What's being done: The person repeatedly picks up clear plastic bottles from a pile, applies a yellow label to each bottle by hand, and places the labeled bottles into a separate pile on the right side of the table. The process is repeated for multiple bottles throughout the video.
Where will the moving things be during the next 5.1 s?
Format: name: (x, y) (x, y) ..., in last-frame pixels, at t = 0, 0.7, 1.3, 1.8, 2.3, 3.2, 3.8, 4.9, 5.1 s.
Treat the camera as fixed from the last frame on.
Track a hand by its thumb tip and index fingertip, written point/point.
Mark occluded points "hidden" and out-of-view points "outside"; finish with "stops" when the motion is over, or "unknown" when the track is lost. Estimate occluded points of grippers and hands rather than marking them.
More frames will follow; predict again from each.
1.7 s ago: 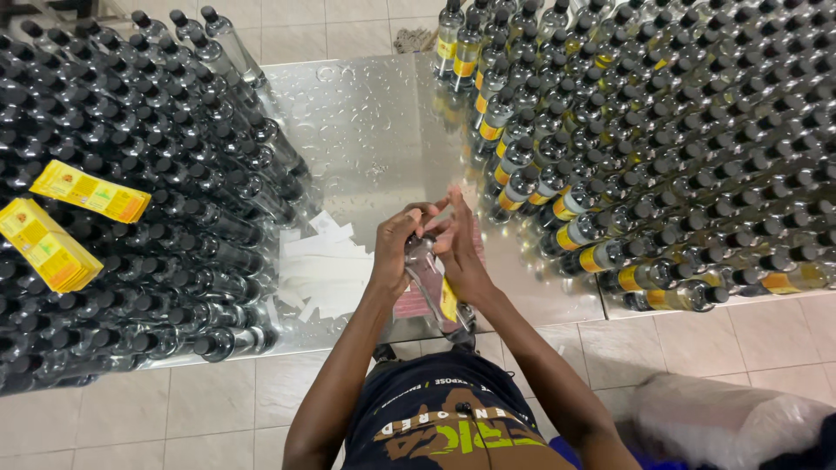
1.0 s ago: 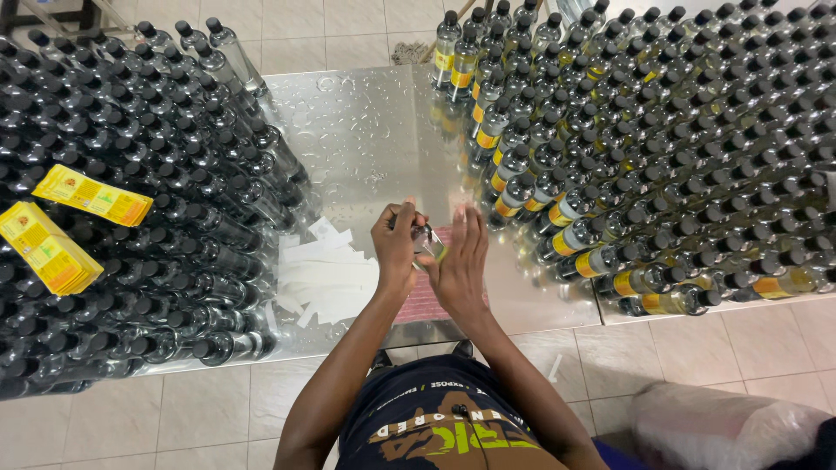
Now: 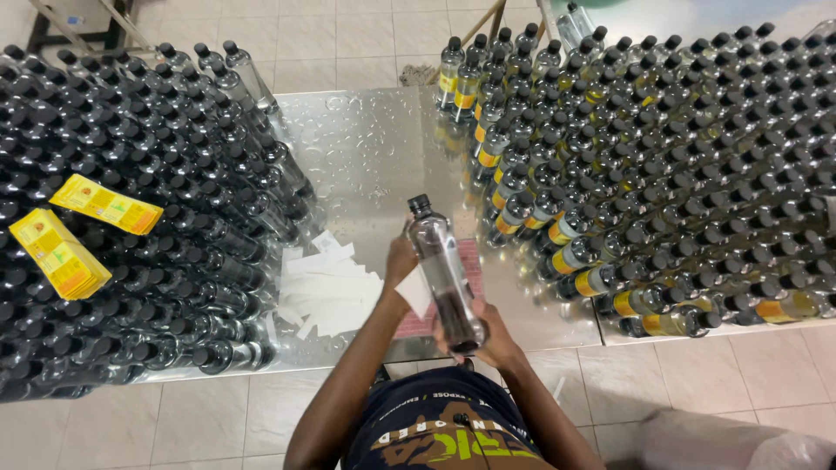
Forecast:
clear plastic bottle with black cap: (444, 277) (420, 262) (475, 263) (528, 249) (539, 238) stops
clear plastic bottle with black cap: (290, 174) (290, 174) (290, 174) (290, 174) (290, 174) (301, 158) (428, 287) stops
yellow label: hidden hidden hidden hidden hidden (69, 202) (338, 281) (454, 263) (449, 263)
white label backing paper: hidden hidden hidden hidden hidden hidden (338, 281) (454, 261) (449, 261)
left hand: (438, 243)/(438, 252) (394, 228)/(416, 233) (442, 231)/(472, 245) (421, 299)/(429, 293) (152, 262)/(157, 248) (74, 228)/(74, 220) (289, 279)/(295, 270) (445, 264)/(443, 254) (437, 268)/(438, 259)
right hand: (477, 298)/(439, 315) (424, 305)/(447, 279) (458, 305)/(479, 274) (502, 265)/(538, 263) (503, 260)/(551, 255) (295, 182)/(304, 158) (422, 292)/(437, 293) (454, 275)/(460, 254) (453, 274)/(456, 252)

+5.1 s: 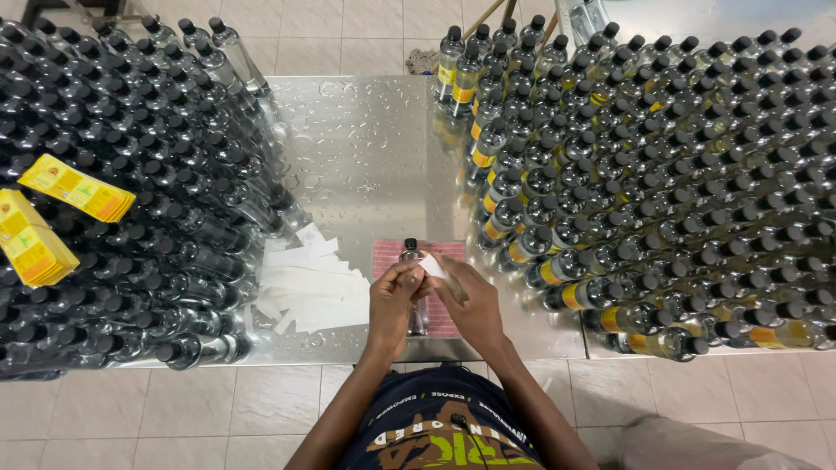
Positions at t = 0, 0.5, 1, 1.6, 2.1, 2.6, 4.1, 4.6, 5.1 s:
yellow label: (431, 268) (410, 272) (409, 273) (419, 286) (399, 276) (416, 303) (405, 297) (431, 252) (384, 275)
white label backing paper: (431, 266) (412, 272) (415, 274) (426, 286) (403, 276) (420, 302) (394, 279) (308, 288) (313, 286)
left hand: (418, 272)/(421, 263) (402, 271)/(406, 266) (405, 274)/(410, 274) (418, 288)/(421, 286) (367, 268)/(366, 269) (401, 278)/(407, 269) (361, 266)/(372, 262) (266, 277)/(255, 277) (375, 275)/(383, 280)
right hand: (432, 281)/(438, 258) (412, 284)/(409, 262) (416, 287)/(413, 268) (436, 276)/(429, 278) (440, 320)/(436, 332) (424, 283)/(423, 267) (420, 274)/(417, 267) (444, 246)/(443, 243) (410, 305)/(397, 303)

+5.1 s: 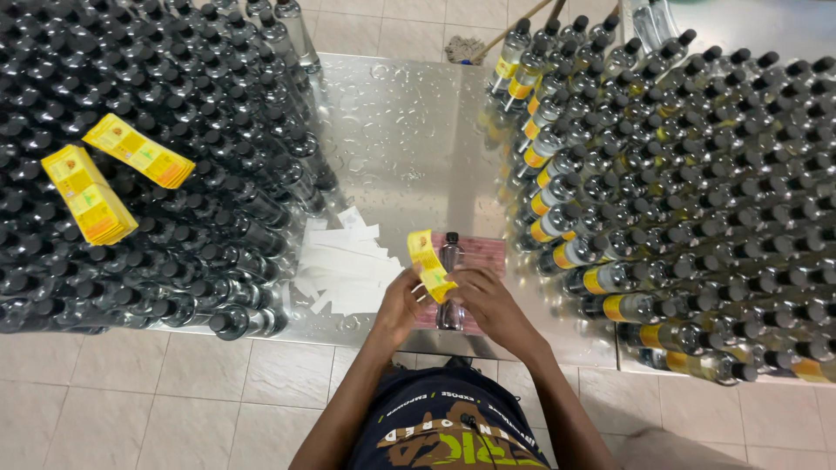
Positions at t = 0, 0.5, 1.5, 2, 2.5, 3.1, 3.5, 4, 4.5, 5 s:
clear plastic bottle with black cap: (451, 282) (451, 282) (451, 282) (451, 282) (451, 282) (452, 281) (453, 279) (447, 291) (481, 303) (467, 267)
yellow label: (430, 266) (457, 287) (456, 283) (454, 283) (455, 282) (451, 283) (451, 279) (453, 290) (491, 313) (481, 294)
left hand: (418, 265)/(425, 270) (443, 287)/(439, 289) (441, 280)/(436, 284) (441, 280)/(435, 285) (441, 280)/(435, 284) (450, 278)/(439, 282) (434, 277)/(434, 281) (400, 227)/(436, 215) (488, 240)/(492, 248) (472, 231)/(468, 237)
right hand: (459, 299)/(446, 297) (510, 299)/(509, 282) (465, 281)/(473, 282) (465, 282)/(472, 281) (464, 282)/(472, 280) (448, 290)/(463, 285) (451, 302)/(483, 283) (470, 318)/(452, 279) (502, 259)/(520, 215) (467, 266)/(510, 225)

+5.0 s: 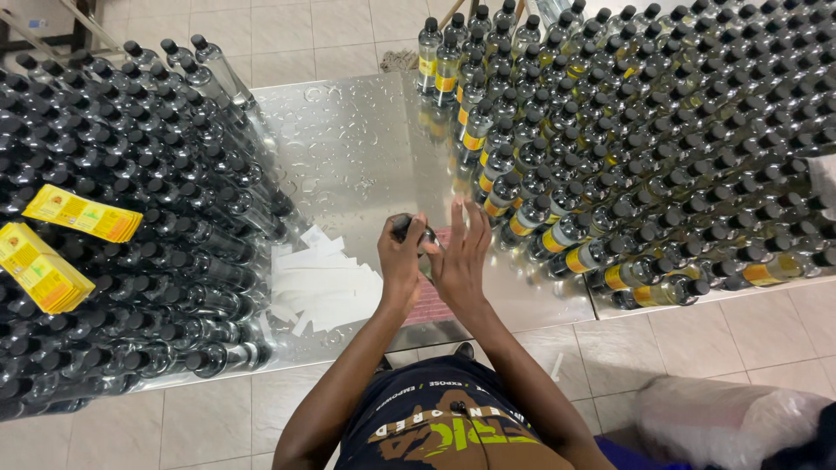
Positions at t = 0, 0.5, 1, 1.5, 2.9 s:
clear plastic bottle with black cap: (422, 251) (424, 255) (440, 266) (408, 260) (543, 249)
yellow label: (443, 274) (432, 261) (440, 260) (414, 266) (529, 253)
left hand: (422, 218)/(420, 224) (400, 209)/(395, 215) (366, 203)/(397, 205) (382, 225)/(399, 226) (361, 281)/(365, 263)
right hand: (422, 249)/(453, 203) (433, 291)/(453, 254) (482, 288)/(435, 309) (418, 304)/(436, 268) (514, 264)/(541, 266)

